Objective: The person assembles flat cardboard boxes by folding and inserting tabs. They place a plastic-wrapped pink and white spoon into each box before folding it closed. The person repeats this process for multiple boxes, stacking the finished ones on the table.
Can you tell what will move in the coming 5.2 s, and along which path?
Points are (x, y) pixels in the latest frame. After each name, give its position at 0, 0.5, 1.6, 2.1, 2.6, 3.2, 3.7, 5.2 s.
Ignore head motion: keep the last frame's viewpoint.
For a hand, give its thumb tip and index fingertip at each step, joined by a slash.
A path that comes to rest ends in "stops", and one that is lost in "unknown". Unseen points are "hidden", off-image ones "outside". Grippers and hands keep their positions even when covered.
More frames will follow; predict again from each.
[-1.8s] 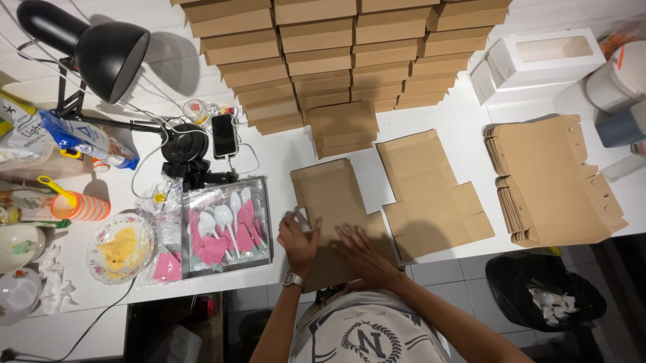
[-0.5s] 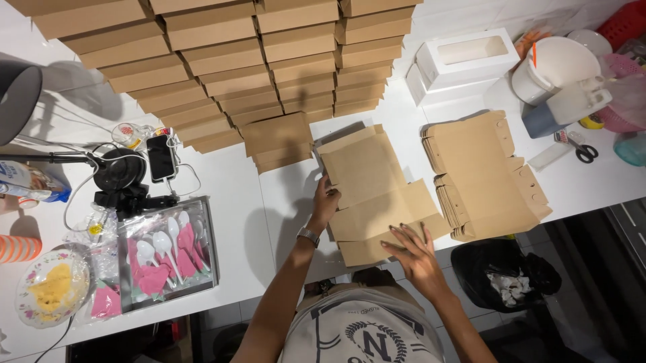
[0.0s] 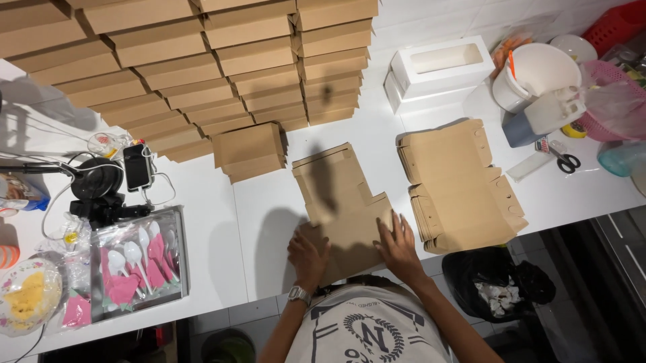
brown cardboard box: (343, 212) (345, 208) (349, 209) (356, 207) (357, 211) (351, 205) (350, 205) (355, 207)
left hand: (329, 243)/(296, 231) (318, 235)/(303, 228) (342, 165)/(334, 146) (344, 154)/(345, 137) (342, 167)/(333, 149) (342, 218)/(330, 196) (354, 270)/(356, 240) (343, 154)/(339, 143)
right hand: (374, 243)/(377, 222) (385, 221)/(394, 203) (353, 178)/(348, 166) (370, 220)/(364, 200) (347, 171)/(356, 154) (363, 223)/(364, 196) (373, 262)/(365, 241) (376, 256)/(368, 253)

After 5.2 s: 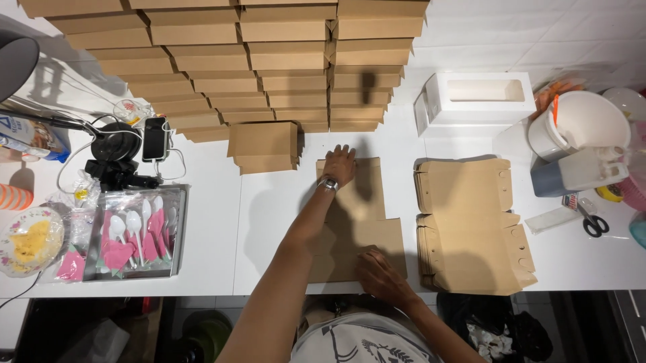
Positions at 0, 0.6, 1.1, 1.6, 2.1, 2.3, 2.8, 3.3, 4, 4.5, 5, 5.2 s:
brown cardboard box: (263, 142) (263, 142) (263, 142) (268, 148) (251, 233) (243, 227) (238, 224) (242, 221) (247, 223) (229, 243) (241, 248) (240, 245)
plastic-wrapped spoon with pink napkin: hidden hidden hidden hidden (264, 254) (241, 248) (258, 243) (182, 240) hidden hidden hidden hidden
left hand: (355, 163)/(353, 151) (346, 224)/(336, 204) (308, 207)/(297, 186) (244, 169)/(260, 148) (224, 245)/(232, 230) (209, 208)/(203, 190) (216, 243)/(206, 221) (180, 237)/(183, 238) (232, 246)/(220, 230) (216, 257)/(221, 243) (240, 241)/(233, 226) (240, 212)/(235, 192)
right hand: (364, 276)/(357, 271) (371, 254)/(379, 230) (370, 253)/(378, 231) (359, 263)/(357, 254) (272, 268)/(272, 256) (252, 268)/(254, 259) (274, 255)/(275, 256) (221, 274)/(223, 264) (286, 238)/(294, 231) (255, 262)/(258, 249) (244, 244)/(263, 229) (243, 220)/(261, 200)

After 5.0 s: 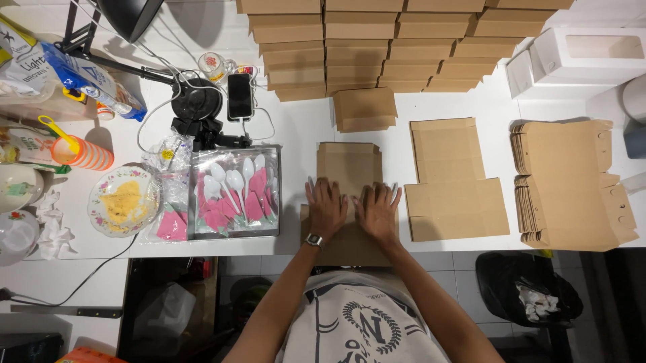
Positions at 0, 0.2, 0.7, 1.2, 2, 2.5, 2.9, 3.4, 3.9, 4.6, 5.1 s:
brown cardboard box: (350, 204) (348, 201) (352, 205) (352, 200) (351, 212) (417, 227) (488, 192) (455, 181) (456, 179) (464, 175) (449, 184)
left hand: (346, 197)/(336, 183) (343, 168)/(339, 147) (355, 181)/(351, 155) (345, 226)/(343, 199) (321, 220)/(310, 205) (376, 210)/(384, 207) (452, 179)/(440, 160) (414, 201)/(400, 181) (422, 199)/(414, 177) (454, 191)/(448, 170) (450, 167)/(446, 145)
right hand: (352, 199)/(367, 185) (351, 176)/(365, 156) (349, 175)/(363, 152) (358, 225)/(368, 199) (387, 248)/(387, 245) (461, 260)/(465, 240) (532, 248)/(536, 248) (516, 218)/(508, 222) (510, 225)/(524, 217) (493, 180)/(496, 170) (451, 169)/(459, 147)

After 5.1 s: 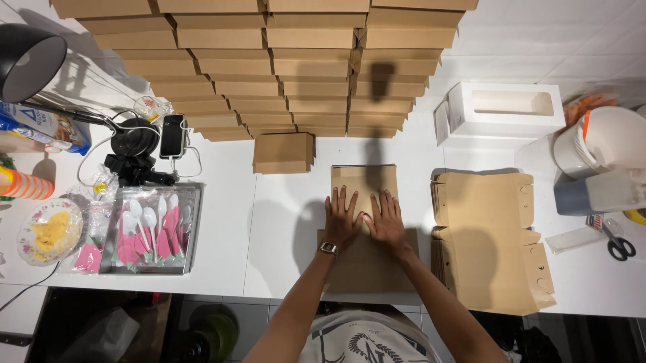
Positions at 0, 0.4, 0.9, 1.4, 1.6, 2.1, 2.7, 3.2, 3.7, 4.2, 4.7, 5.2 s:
brown cardboard box: (284, 152) (284, 152) (284, 152) (284, 152) (284, 152) (284, 152) (284, 152) (276, 181) (253, 242) (250, 221) (267, 223) (264, 227)
plastic-wrapped spoon with pink napkin: hidden hidden hidden hidden hidden hidden hidden hidden hidden (246, 244) (270, 239) (236, 245)
left hand: (362, 213)/(357, 192) (362, 197)/(356, 174) (346, 188)/(325, 170) (358, 211)/(354, 191) (352, 249)/(348, 224) (349, 268)/(344, 239) (285, 190)/(279, 167) (268, 207)/(271, 182) (239, 261)/(243, 240) (220, 208)/(208, 208) (261, 254)/(259, 245) (236, 253)/(239, 256)
right hand: (362, 216)/(371, 194) (360, 192)/(367, 171) (392, 181)/(399, 171) (368, 215)/(378, 192) (365, 243)/(371, 219) (376, 260)/(388, 234) (385, 262)/(393, 240) (340, 254)/(341, 238) (269, 268)/(259, 242) (260, 229)/(268, 231) (266, 289)/(268, 270) (264, 275)/(263, 262)

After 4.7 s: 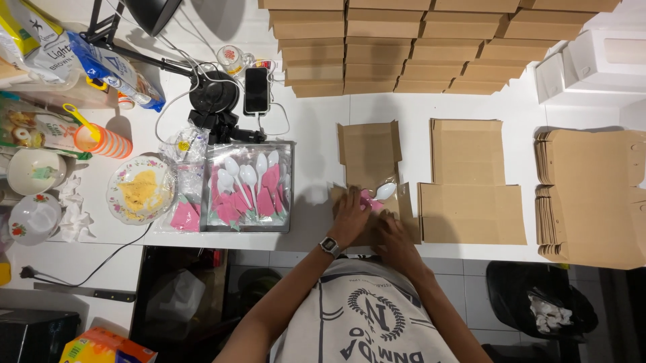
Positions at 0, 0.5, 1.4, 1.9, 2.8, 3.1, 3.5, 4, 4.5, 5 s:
brown cardboard box: (371, 182) (373, 185) (369, 185) (372, 187) (384, 174) (368, 193) (366, 192) stops
plastic-wrapped spoon with pink napkin: (376, 198) (371, 200) (261, 187) hidden hidden hidden hidden hidden hidden hidden
left hand: (367, 212)/(366, 204) (374, 208)/(375, 211) (279, 208)/(272, 200) (328, 197)/(339, 208) (331, 171)/(358, 178) (328, 197)/(318, 185) (361, 214)/(354, 189) (359, 185)/(360, 169) (364, 161)/(357, 137) (356, 264)/(345, 210)
right hand: (374, 247)/(374, 228) (375, 233)/(374, 220) (340, 257)/(342, 221) (339, 238)/(343, 217) (359, 216)/(343, 205) (343, 255)/(340, 238) (370, 216)/(383, 196) (363, 174)/(366, 163) (365, 158)/(382, 137) (355, 261)/(373, 215)

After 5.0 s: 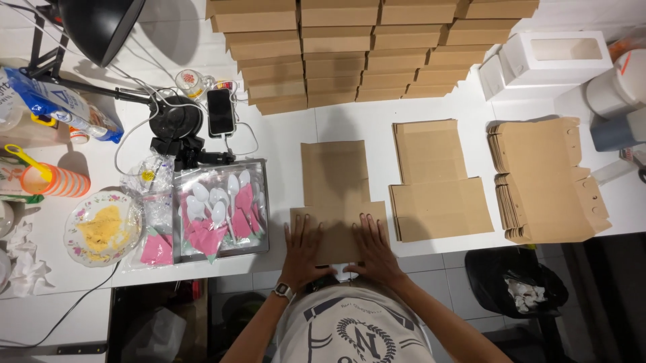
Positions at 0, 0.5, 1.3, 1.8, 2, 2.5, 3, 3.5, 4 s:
brown cardboard box: (337, 204) (341, 204) (457, 175) (447, 177) (442, 178) (453, 177) (443, 178) stops
left hand: (341, 275)/(323, 223) (260, 253)/(268, 239) (424, 129)/(417, 133) (422, 217)/(404, 212) (406, 218)/(393, 215) (451, 198)/(446, 176) (433, 159)/(418, 142) (427, 141)/(405, 127) (428, 144)/(421, 129)
right hand: (340, 272)/(351, 224) (380, 233)/(367, 229) (501, 233)/(480, 222) (474, 225)/(458, 217) (473, 225)/(458, 219) (465, 201)/(466, 177) (453, 155)/(463, 138) (455, 137)/(462, 121) (437, 148)/(443, 127)

